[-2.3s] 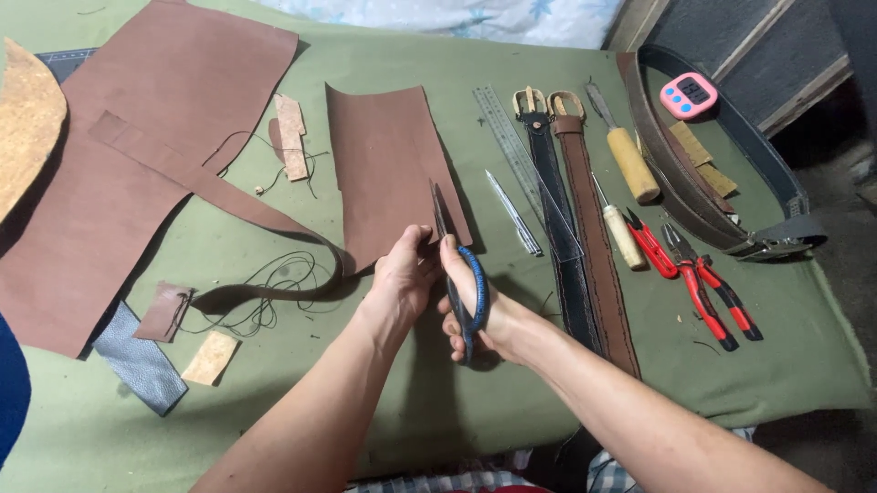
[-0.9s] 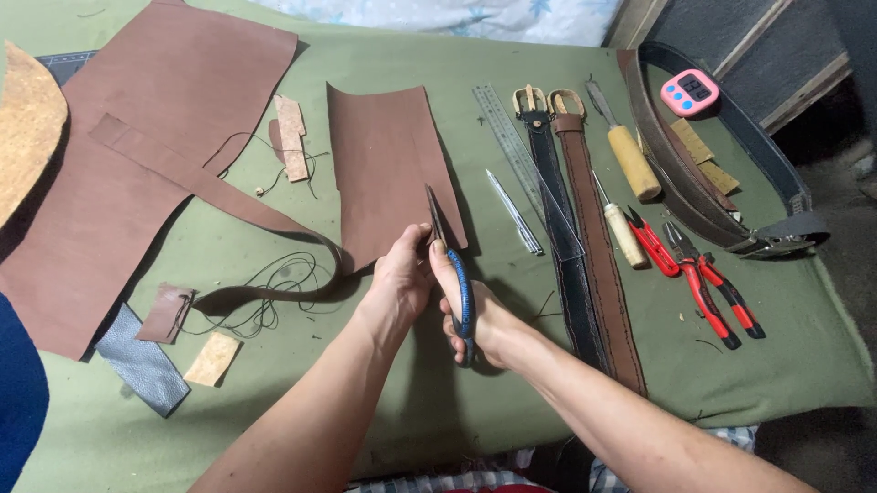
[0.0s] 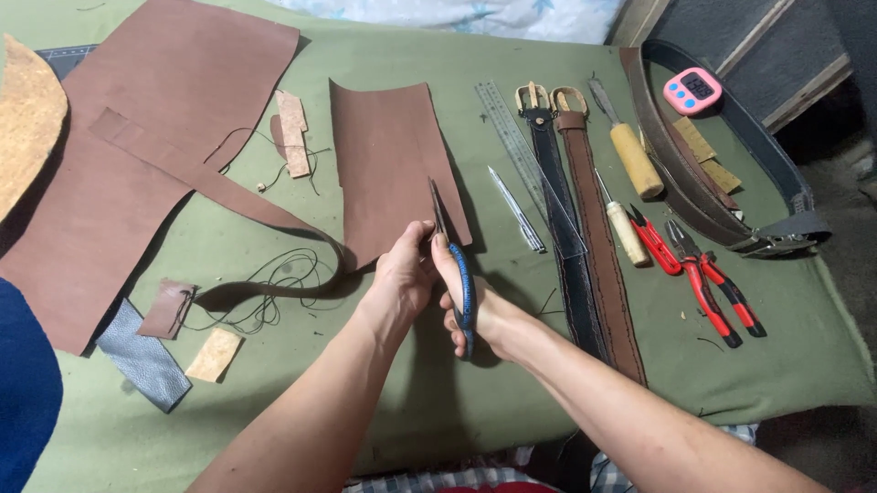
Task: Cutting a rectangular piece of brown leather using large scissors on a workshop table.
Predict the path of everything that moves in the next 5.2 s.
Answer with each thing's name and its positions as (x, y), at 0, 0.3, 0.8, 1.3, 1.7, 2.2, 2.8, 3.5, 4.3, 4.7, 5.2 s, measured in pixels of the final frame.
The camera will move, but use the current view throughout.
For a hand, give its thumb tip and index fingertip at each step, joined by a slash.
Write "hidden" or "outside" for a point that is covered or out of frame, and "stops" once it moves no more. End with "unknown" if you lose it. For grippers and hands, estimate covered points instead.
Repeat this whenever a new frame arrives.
right hand: (436, 278)/(436, 298) (439, 281)/(436, 295) (436, 260)/(442, 297) (436, 257)/(441, 296) (437, 256)/(437, 293) (440, 265)/(438, 293) (434, 254)/(440, 295) (435, 245)/(439, 288) (433, 260)/(436, 288) (431, 255)/(436, 290) (428, 254)/(433, 293)

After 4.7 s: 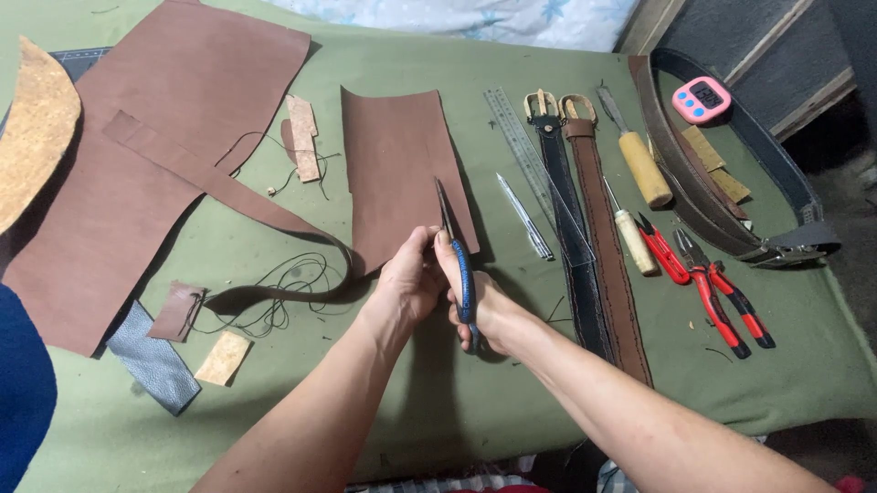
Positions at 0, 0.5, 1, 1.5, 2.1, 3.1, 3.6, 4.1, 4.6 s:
right hand: (440, 260)/(444, 296) (437, 260)/(441, 298) (439, 251)/(446, 293) (436, 247)/(444, 291) (435, 253)/(445, 292) (437, 241)/(443, 289) stops

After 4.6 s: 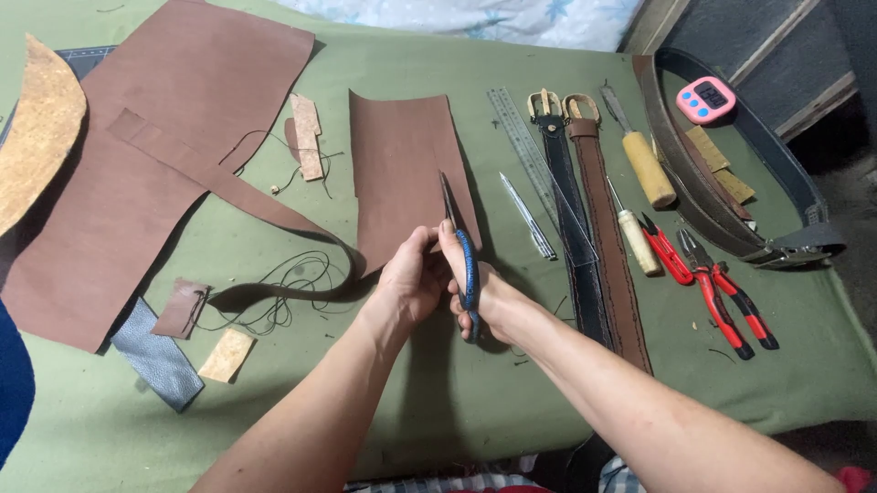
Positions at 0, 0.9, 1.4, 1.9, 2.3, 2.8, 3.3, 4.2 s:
large scissors with blue-wrapped handle: (463, 252) (463, 248) (464, 245) (463, 248) (466, 247) (566, 328) (545, 303) (549, 298)
left hand: (441, 232)/(448, 232) (438, 237)/(447, 235) (438, 236)/(443, 238) (439, 235)/(449, 234) (440, 238)/(447, 238) (418, 233)/(437, 227) (396, 214)/(417, 198) (413, 227)/(426, 226)
right hand: (439, 239)/(445, 285) (446, 235)/(445, 284) (448, 230)/(443, 280) (445, 240)/(445, 283) (448, 222)/(445, 282) (568, 280)/(549, 368) (524, 289)/(527, 345) (530, 284)/(529, 343)

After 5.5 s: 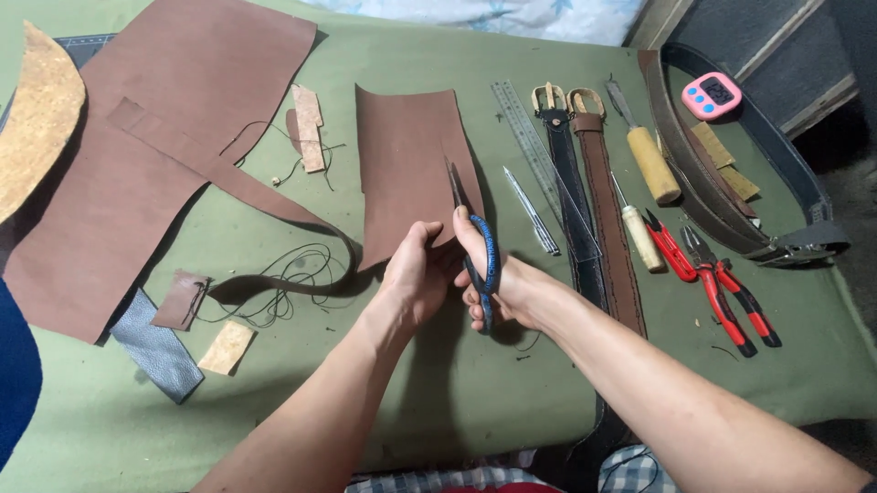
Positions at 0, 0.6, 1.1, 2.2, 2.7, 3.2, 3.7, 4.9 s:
left hand: (441, 228)/(449, 226) (441, 230)/(450, 230) (439, 229)/(447, 232) (437, 231)/(446, 236) (438, 232)/(447, 238) (436, 235)/(445, 241) stops
right hand: (450, 215)/(455, 280) (451, 224)/(455, 277) (454, 232)/(459, 276) (452, 235)/(457, 280) (452, 234)/(455, 281) (456, 226)/(453, 275) (452, 230)/(455, 276) (451, 214)/(458, 277)

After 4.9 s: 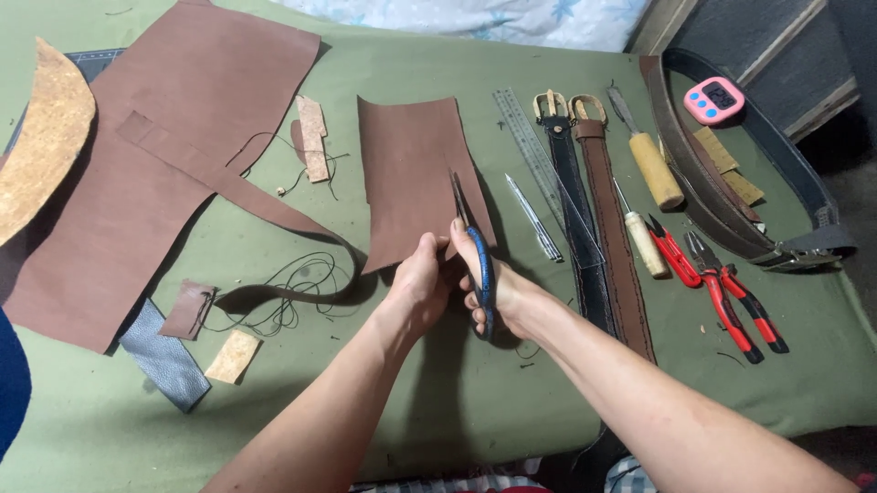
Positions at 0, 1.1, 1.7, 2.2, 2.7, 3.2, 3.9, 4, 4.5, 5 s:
left hand: (445, 240)/(445, 252) (443, 242)/(444, 254) (446, 244)/(446, 257) (446, 243)/(444, 257) (448, 242)/(443, 255) (447, 242)/(445, 256) (454, 243)/(450, 260) (450, 245)/(450, 257) (455, 242)/(454, 255) (467, 238)/(466, 256)
right hand: (454, 221)/(461, 283) (459, 215)/(461, 282) (453, 213)/(461, 278) (458, 215)/(461, 276) (459, 222)/(460, 274) (461, 229)/(463, 276) (465, 218)/(461, 272) (464, 208)/(461, 276) (461, 222)/(462, 273) (464, 239)/(461, 273)

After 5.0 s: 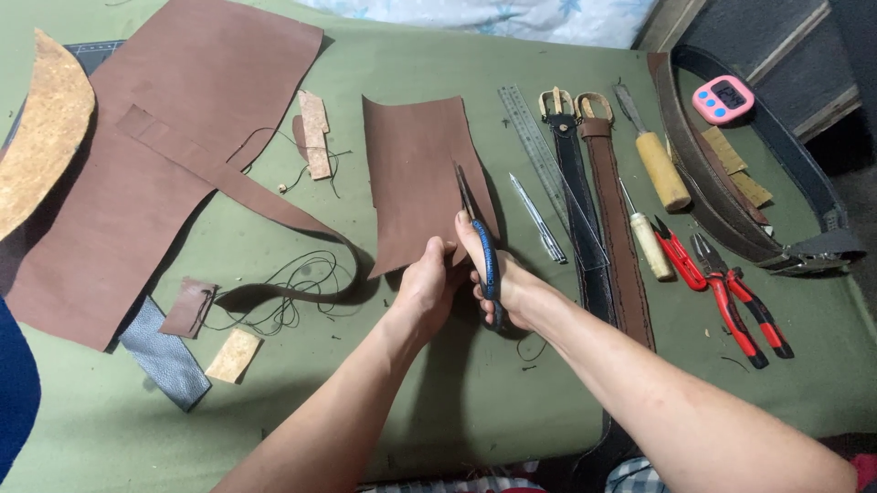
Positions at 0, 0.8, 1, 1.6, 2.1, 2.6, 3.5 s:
large scissors with blue-wrapped handle: (480, 242) (483, 240) (483, 240) (484, 242) (479, 243) (498, 276) (538, 283)
left hand: (471, 237)/(469, 255) (456, 246)/(461, 256) (467, 240)/(469, 260) (471, 243)/(474, 267) (471, 243)/(470, 265) (446, 240)/(455, 241) (395, 190)/(411, 183)
right hand: (468, 238)/(465, 272) (465, 207)/(465, 276) (465, 207)/(467, 273) (462, 209)/(471, 274) (463, 232)/(465, 275) (490, 227)/(479, 312) (539, 306)/(570, 304)

